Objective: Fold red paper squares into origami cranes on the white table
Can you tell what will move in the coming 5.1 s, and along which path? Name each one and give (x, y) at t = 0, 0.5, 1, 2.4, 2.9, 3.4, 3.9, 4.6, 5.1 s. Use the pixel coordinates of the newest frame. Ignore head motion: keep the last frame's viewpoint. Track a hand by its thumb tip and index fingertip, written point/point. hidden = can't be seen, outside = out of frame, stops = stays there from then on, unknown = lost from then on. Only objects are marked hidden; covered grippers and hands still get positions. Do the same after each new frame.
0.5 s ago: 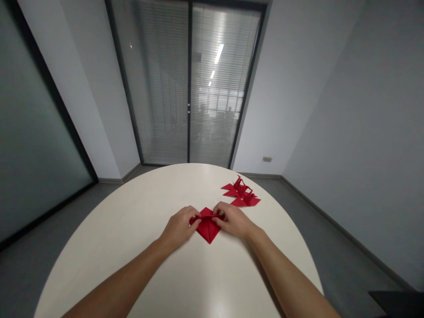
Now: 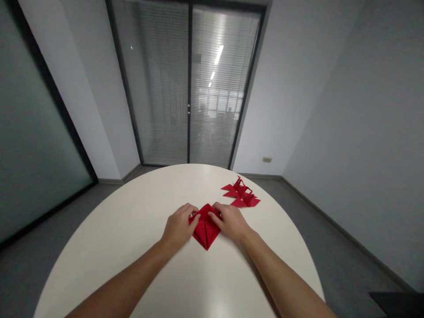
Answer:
partly folded red origami paper: (207, 226) (205, 227) (204, 220) (209, 218) (208, 217) (208, 216) (205, 221) (207, 217) (206, 216)
left hand: (197, 215)/(199, 216) (196, 214)/(197, 213) (197, 214)/(194, 202) (203, 221)/(200, 204) (201, 227)/(197, 200) (200, 227)/(196, 199) (199, 228)/(195, 199) (200, 226)/(205, 212) (198, 226)/(203, 219)
right hand: (211, 213)/(214, 216) (209, 215)/(211, 215) (211, 211)/(213, 211) (217, 209)/(215, 194) (222, 219)/(214, 214) (214, 216)/(213, 205) (218, 234)/(210, 205) (212, 217)/(214, 209) (217, 224)/(214, 196)

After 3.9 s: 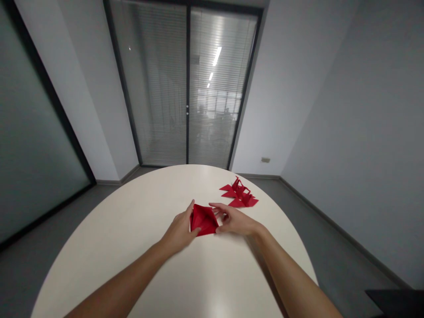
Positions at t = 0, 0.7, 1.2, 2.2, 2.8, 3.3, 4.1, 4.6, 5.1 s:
left hand: (198, 228)/(194, 200) (199, 226)/(203, 212) (197, 226)/(202, 219) (195, 221)/(196, 226) (195, 222)/(197, 222) (196, 223)/(198, 225) stops
right hand: (217, 233)/(209, 205) (210, 217)/(212, 209) (215, 224)/(213, 196) (220, 210)/(220, 210) (216, 205)/(219, 192) (212, 206)/(215, 206) (220, 199)/(221, 198) (210, 212)/(212, 202) (210, 211)/(210, 205)

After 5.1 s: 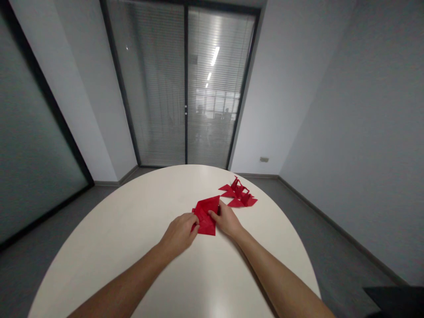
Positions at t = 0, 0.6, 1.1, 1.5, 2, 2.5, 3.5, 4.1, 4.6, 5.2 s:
partly folded red origami paper: (206, 216) (206, 218) (206, 220) (205, 220) (206, 220) (206, 220) (202, 219) (201, 219) (200, 219) (194, 216)
left hand: (195, 225)/(198, 229) (194, 224)/(196, 225) (194, 224)/(200, 221) (193, 224)/(203, 216) (192, 227)/(202, 223) (192, 227)/(200, 226) (191, 227)/(198, 227) (197, 227)/(199, 221) (198, 234)/(205, 221) (196, 229)/(194, 221)
right hand: (209, 212)/(209, 206) (214, 210)/(224, 188) (217, 212)/(210, 206) (216, 218)/(203, 209) (219, 211)/(213, 208) (224, 207)/(221, 206) (198, 232)/(198, 212) (201, 241)/(201, 211) (201, 242)/(201, 210) (202, 232)/(198, 218)

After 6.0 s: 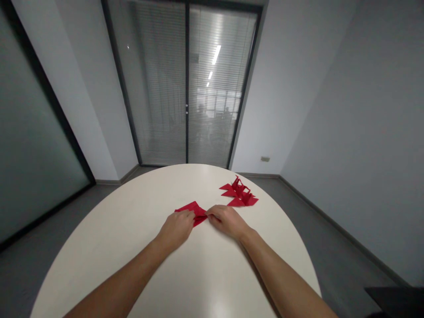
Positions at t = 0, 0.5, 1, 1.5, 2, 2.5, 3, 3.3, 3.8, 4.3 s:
partly folded red origami paper: (195, 213) (197, 215) (201, 207) (203, 211) (205, 224) (201, 217) stops
right hand: (211, 217)/(204, 216) (210, 217)/(205, 215) (208, 213)/(212, 191) (210, 205)/(208, 204) (209, 212)/(207, 209) (203, 230)/(199, 215) (206, 224)/(206, 225) (209, 221)/(212, 225) (210, 223)/(203, 220) (212, 226)/(202, 228)

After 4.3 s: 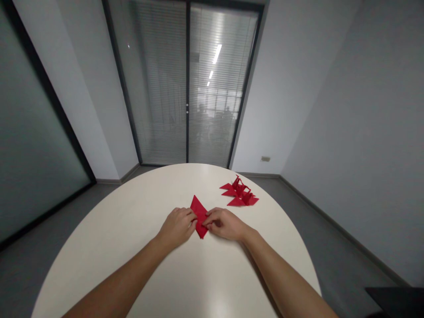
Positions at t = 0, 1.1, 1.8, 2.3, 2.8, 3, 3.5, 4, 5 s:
left hand: (194, 222)/(197, 222) (194, 231)/(204, 219) (199, 225)/(201, 228) (203, 232)/(211, 225) (200, 230)/(208, 220) (199, 227)/(207, 220) (200, 229)/(204, 220) (198, 228)/(202, 217) (198, 225)/(200, 210)
right hand: (212, 226)/(202, 228) (213, 224)/(203, 226) (210, 219)/(203, 208) (210, 215)/(206, 208) (206, 223)/(202, 215) (204, 228)/(202, 213) (205, 230)/(201, 216) (204, 229)/(201, 211) (209, 223)/(205, 217)

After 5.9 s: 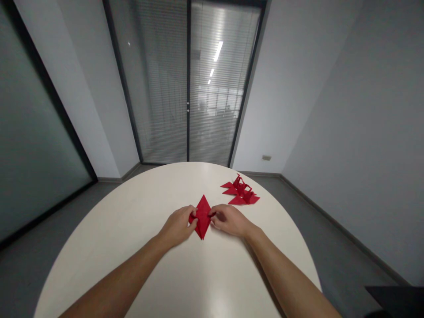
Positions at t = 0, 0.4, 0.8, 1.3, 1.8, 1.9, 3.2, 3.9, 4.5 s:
partly folded red origami paper: (203, 216) (203, 218) (204, 218) (204, 220) (205, 221) (205, 220) (207, 219) (211, 218) (210, 215)
left hand: (194, 219)/(196, 219) (193, 220)/(196, 221) (193, 215)/(194, 216) (195, 215)/(194, 217) (197, 212)/(199, 207) (197, 213)/(199, 207) (199, 214)/(204, 208) (196, 218)/(206, 208) (199, 217)/(202, 206)
right hand: (216, 221)/(208, 217) (219, 223)/(208, 219) (217, 219)/(211, 216) (210, 211)/(213, 213) (209, 209)/(212, 212) (210, 210)/(211, 211) (211, 209)/(216, 191) (222, 214)/(217, 212) (217, 211)/(214, 202)

